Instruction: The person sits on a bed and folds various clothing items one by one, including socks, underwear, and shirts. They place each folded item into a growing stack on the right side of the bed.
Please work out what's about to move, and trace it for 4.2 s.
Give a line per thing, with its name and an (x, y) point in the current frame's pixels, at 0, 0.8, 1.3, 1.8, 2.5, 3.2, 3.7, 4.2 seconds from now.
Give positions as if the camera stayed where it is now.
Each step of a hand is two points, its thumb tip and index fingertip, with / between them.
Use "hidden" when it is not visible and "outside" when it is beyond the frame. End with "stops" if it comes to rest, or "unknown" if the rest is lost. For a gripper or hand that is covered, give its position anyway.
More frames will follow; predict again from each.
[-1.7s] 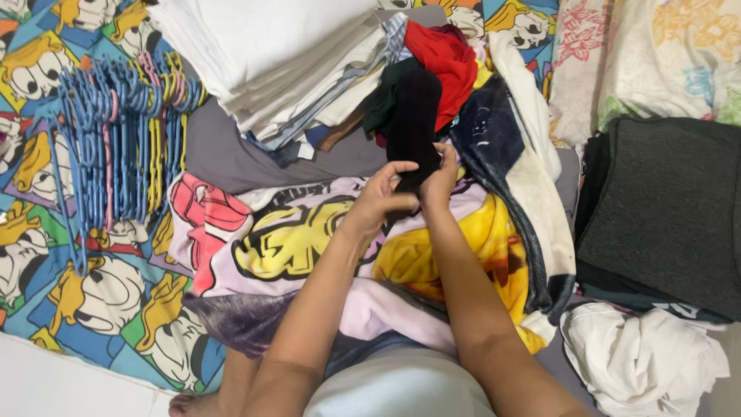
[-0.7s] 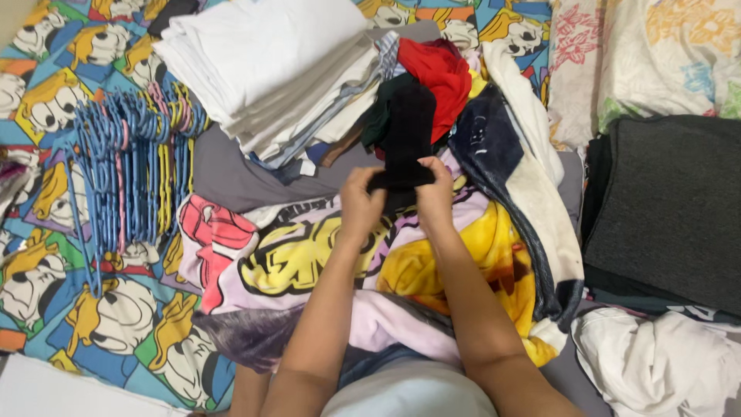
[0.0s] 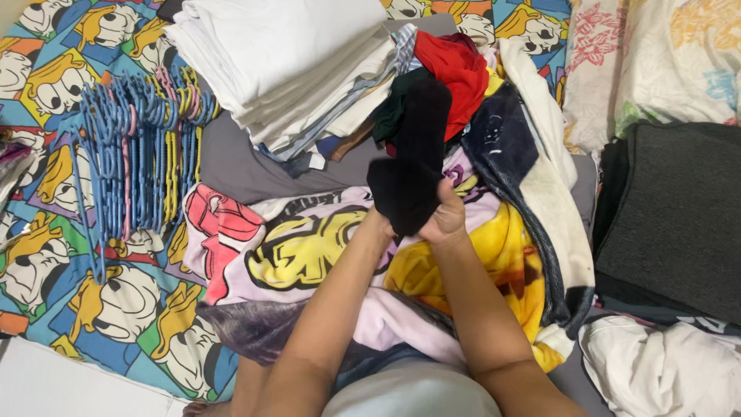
black ankle sock with lettering: (403, 195) (379, 184) (390, 179) (350, 177) (349, 191) (371, 198) (387, 214) (400, 209)
black ankle sock: (424, 124) (424, 124) (424, 124) (424, 124) (432, 140) (404, 195) (393, 200) (407, 198)
left hand: (414, 171)/(428, 175) (324, 148)/(328, 152) (314, 146)/(322, 144) (320, 157)/(344, 135) (335, 152)/(363, 146) (370, 163)/(377, 151) (391, 161)/(396, 154) (410, 188)/(394, 172)
right hand: (442, 187)/(406, 172) (418, 186)/(428, 183) (453, 177)/(451, 156) (383, 194)/(390, 195) (465, 142)/(445, 126) (448, 177)/(414, 162) (430, 159)/(405, 153) (425, 175)/(416, 164)

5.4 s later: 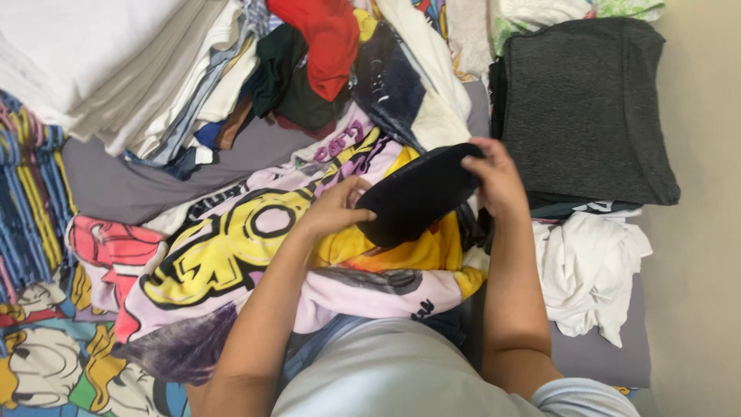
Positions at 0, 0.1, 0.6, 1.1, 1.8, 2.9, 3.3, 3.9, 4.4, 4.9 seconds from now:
black ankle sock with lettering: (417, 193) (415, 195) (355, 197) (93, 80) (344, 107) (566, 131) stops
black ankle sock: (419, 195) (417, 196) (360, 196) (126, 80) (347, 108) (566, 131) stops
red underwear: (324, 35) (324, 35) (324, 35) (324, 35) (324, 35) (369, 99) (345, 150) (369, 159) (389, 175) (388, 153)
left hand: (371, 217)/(371, 191) (367, 211)/(368, 189) (366, 205)/(348, 142) (188, 105)/(134, 36) (346, 126)/(327, 66) (367, 73)/(371, 68) (306, 90)/(320, 55) (284, 150)/(290, 143) (346, 151)/(336, 144) (302, 135)/(313, 124)
right hand: (468, 160)/(470, 140) (461, 168)/(464, 147) (392, 149)/(385, 116) (226, 110)/(215, 88) (374, 122)/(388, 77) (437, 120)/(465, 77) (408, 142)/(398, 130) (463, 136)/(490, 148) (498, 139)/(490, 138) (518, 146)/(535, 119)

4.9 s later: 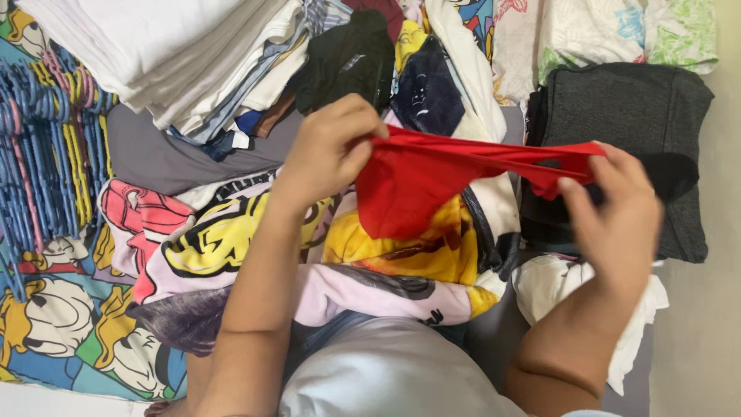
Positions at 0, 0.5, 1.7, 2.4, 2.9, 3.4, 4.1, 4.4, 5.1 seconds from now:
red underwear: (446, 174) (467, 233) (422, 226) (457, 230) (451, 216) (449, 217) (602, 114) (591, 134) (598, 125)
dark green underwear: (347, 63) (347, 63) (347, 63) (347, 63) (347, 63) (347, 63) (347, 63) (347, 63) (363, 81)
left hand: (363, 143)/(377, 134) (335, 160)/(365, 124) (381, 257)/(387, 252) (474, 227)/(490, 195) (443, 176)/(441, 170) (436, 168)/(434, 169) (466, 147)/(463, 114) (433, 125)/(432, 106) (365, 77)/(364, 65)
right hand: (570, 187)/(591, 163) (644, 256)/(667, 246) (434, 206)/(422, 197) (471, 220)/(477, 205) (458, 211)/(468, 207) (462, 204)/(458, 203) (621, 111)/(630, 99) (615, 148)/(651, 115) (409, 138)/(432, 99)

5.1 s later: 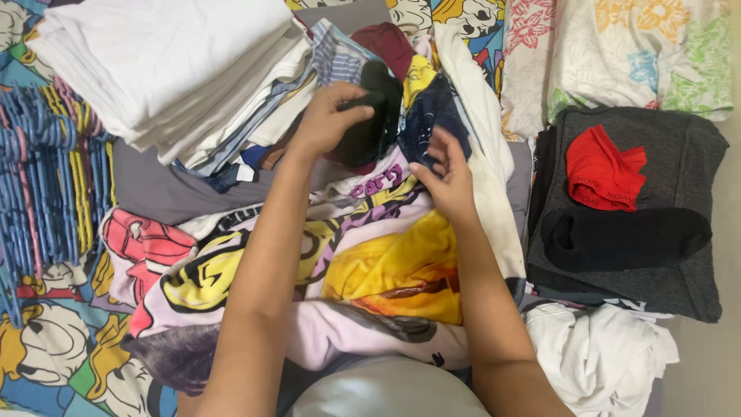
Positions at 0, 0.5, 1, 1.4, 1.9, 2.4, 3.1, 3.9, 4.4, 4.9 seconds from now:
dark green underwear: (366, 116) (375, 173) (392, 252) (388, 259) (420, 193) (408, 189) (447, 227) (387, 231) (427, 237) (465, 223)
left hand: (369, 110)/(368, 97) (341, 147)/(371, 139) (407, 200)/(410, 193) (417, 248)/(424, 221) (366, 142)/(361, 120) (400, 162)/(401, 146) (416, 221)/(431, 167) (396, 195)/(419, 186) (424, 255)/(444, 181) (425, 216)/(475, 200)
right hand: (412, 170)/(437, 131) (423, 178)/(427, 155) (429, 235)/(426, 213) (428, 241)/(427, 232) (497, 177)/(512, 173) (437, 207)/(447, 194) (465, 193)/(435, 172) (415, 194)/(413, 173) (489, 173)/(462, 169) (510, 160)/(485, 152)

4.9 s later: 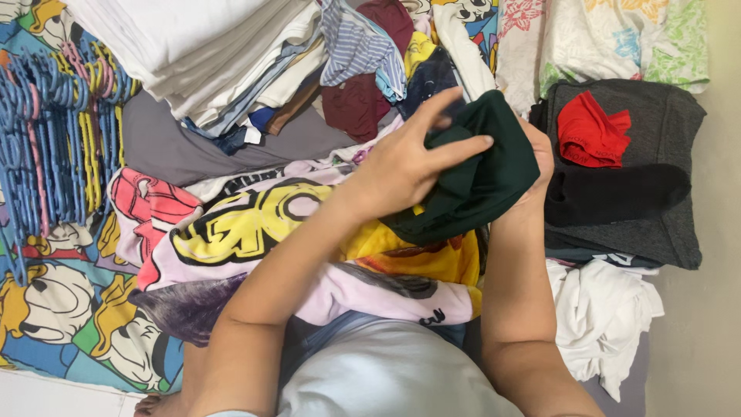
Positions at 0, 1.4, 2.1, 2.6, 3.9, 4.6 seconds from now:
dark green underwear: (472, 171) (378, 119) (394, 158) (394, 160) (448, 141) (450, 135)
left hand: (437, 162)/(486, 137) (349, 46)/(348, 6) (358, 97)/(368, 108) (323, 65)/(333, 74) (328, 118)/(344, 122) (329, 91)/(320, 78)
right hand: (512, 119)/(489, 111) (429, 185)/(418, 153) (432, 197)/(447, 196) (457, 214)/(469, 216) (588, 132)/(613, 128) (586, 134)/(611, 135)

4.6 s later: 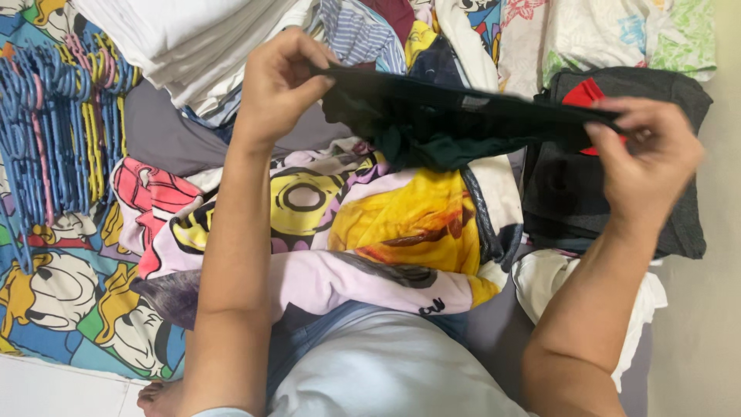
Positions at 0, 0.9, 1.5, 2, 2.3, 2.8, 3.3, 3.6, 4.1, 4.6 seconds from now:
dark green underwear: (452, 119) (437, 210) (441, 188) (474, 189) (576, 147) (592, 150) (591, 136) stops
blue and white striped underwear: (365, 37) (365, 37) (365, 37) (365, 37) (365, 37) (365, 37) (365, 37) (384, 46) (384, 96) (449, 116)
left hand: (331, 80)/(322, 66) (376, 240)/(392, 175) (422, 187)/(429, 149) (439, 178)/(455, 151) (456, 190)/(453, 151) (440, 158)/(440, 129) (344, 18)/outside (380, 25)/(387, 17) (334, 0)/outside (308, 98)/(326, 87)
right hand: (592, 122)/(618, 123) (457, 220)/(486, 166) (438, 228)/(459, 186) (488, 194)/(467, 177) (602, 147)/(584, 133) (601, 149)/(658, 133) (408, 130)/(420, 99) (400, 112)/(421, 66) (450, 120)/(445, 110) (587, 136)/(594, 119)

